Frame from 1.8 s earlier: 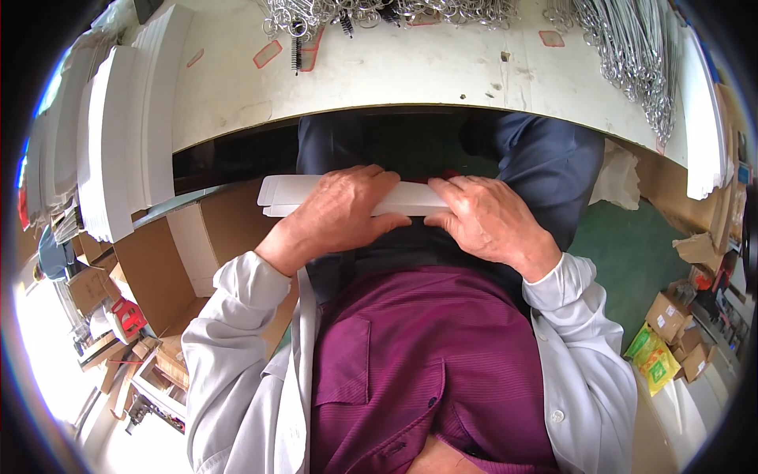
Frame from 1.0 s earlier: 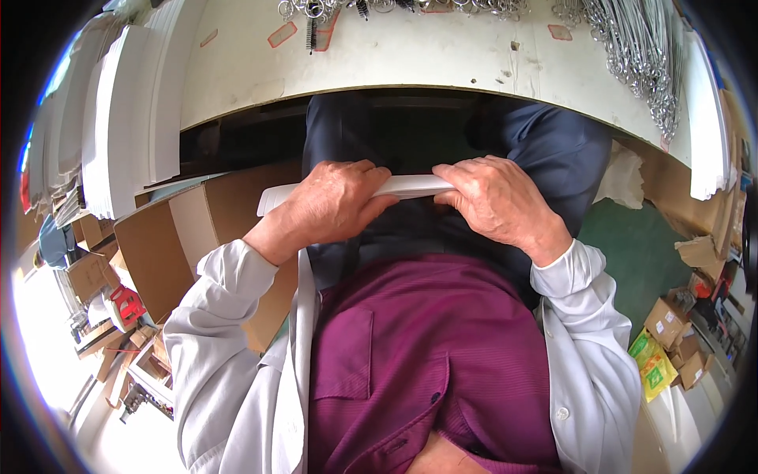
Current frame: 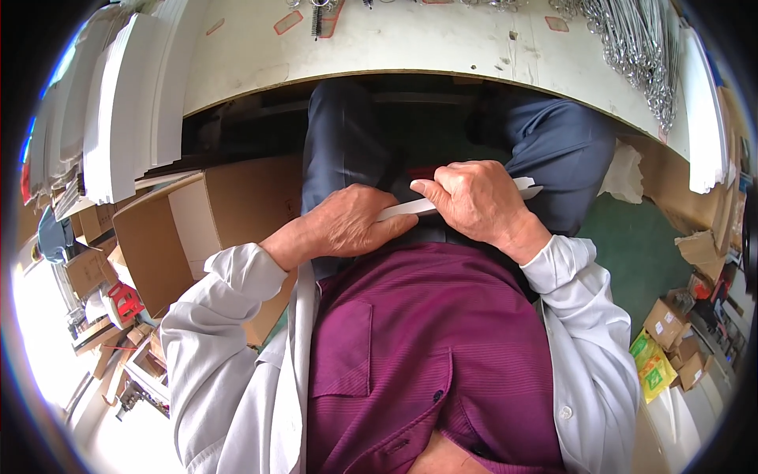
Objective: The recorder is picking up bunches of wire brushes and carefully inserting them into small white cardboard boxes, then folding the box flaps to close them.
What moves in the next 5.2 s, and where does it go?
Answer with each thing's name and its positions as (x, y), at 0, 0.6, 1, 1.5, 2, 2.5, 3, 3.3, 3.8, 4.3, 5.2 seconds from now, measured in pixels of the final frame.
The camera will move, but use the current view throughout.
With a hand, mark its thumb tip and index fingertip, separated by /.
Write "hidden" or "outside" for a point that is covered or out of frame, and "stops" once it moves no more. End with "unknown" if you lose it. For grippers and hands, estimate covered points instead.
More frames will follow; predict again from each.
long narrow white cardboard box: (417, 207) (415, 209) (414, 205) (408, 192) (413, 184) (408, 187) (361, 203) (383, 168) (408, 167) (416, 178) (416, 180)
left hand: (413, 223)/(385, 226) (406, 218)/(385, 225) (390, 216)/(372, 218) (359, 211)/(343, 215) (355, 209)/(329, 216) (317, 221)/(295, 219) (427, 205)/(411, 183) (423, 184)/(400, 154) (422, 194)/(400, 160) (431, 197)/(420, 148) (433, 197)/(423, 161)
right hand: (415, 188)/(449, 198) (417, 176)/(447, 191) (430, 158)/(457, 177) (410, 149)/(438, 165) (437, 124)/(465, 145) (478, 117)/(506, 145) (426, 131)/(468, 162) (487, 115)/(504, 104) (449, 167)/(459, 151) (432, 183)/(434, 183) (429, 185)/(436, 166)

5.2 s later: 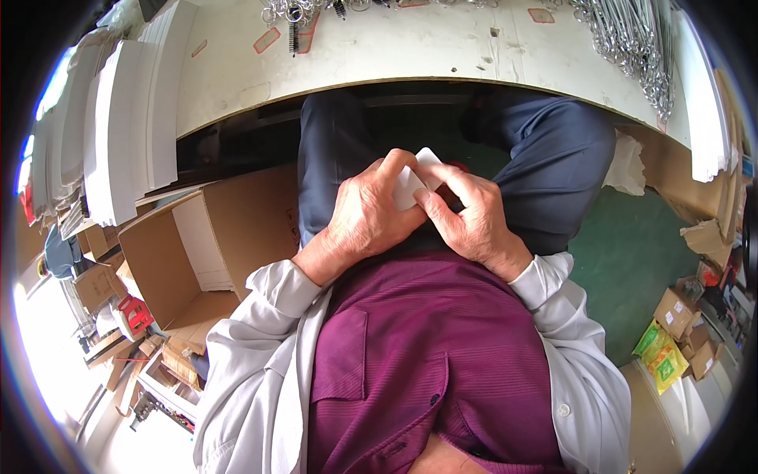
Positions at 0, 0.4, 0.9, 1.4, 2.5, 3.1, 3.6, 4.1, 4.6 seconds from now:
left hand: (425, 203)/(414, 168) (427, 199)/(412, 169) (423, 196)/(408, 165) (419, 193)/(393, 147) (431, 196)/(402, 161) (435, 201)/(406, 162) stops
right hand: (420, 192)/(426, 172) (423, 188)/(435, 151) (420, 188)/(423, 159) (412, 189)/(408, 163) (419, 179)/(417, 169) (422, 178)/(423, 175) (423, 175)/(426, 176) (424, 174)/(427, 176) (417, 176)/(420, 176)

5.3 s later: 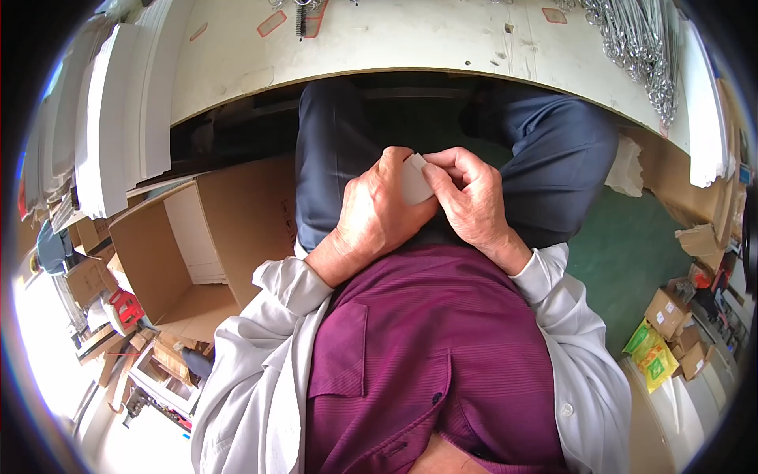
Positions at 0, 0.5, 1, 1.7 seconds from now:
left hand: (432, 188)/(407, 155) (440, 201)/(413, 172) (432, 197)/(410, 166) (422, 189)/(401, 153)
right hand: (425, 168)/(425, 164) (436, 168)/(434, 172) (431, 163)/(433, 171) (410, 189)/(412, 148)

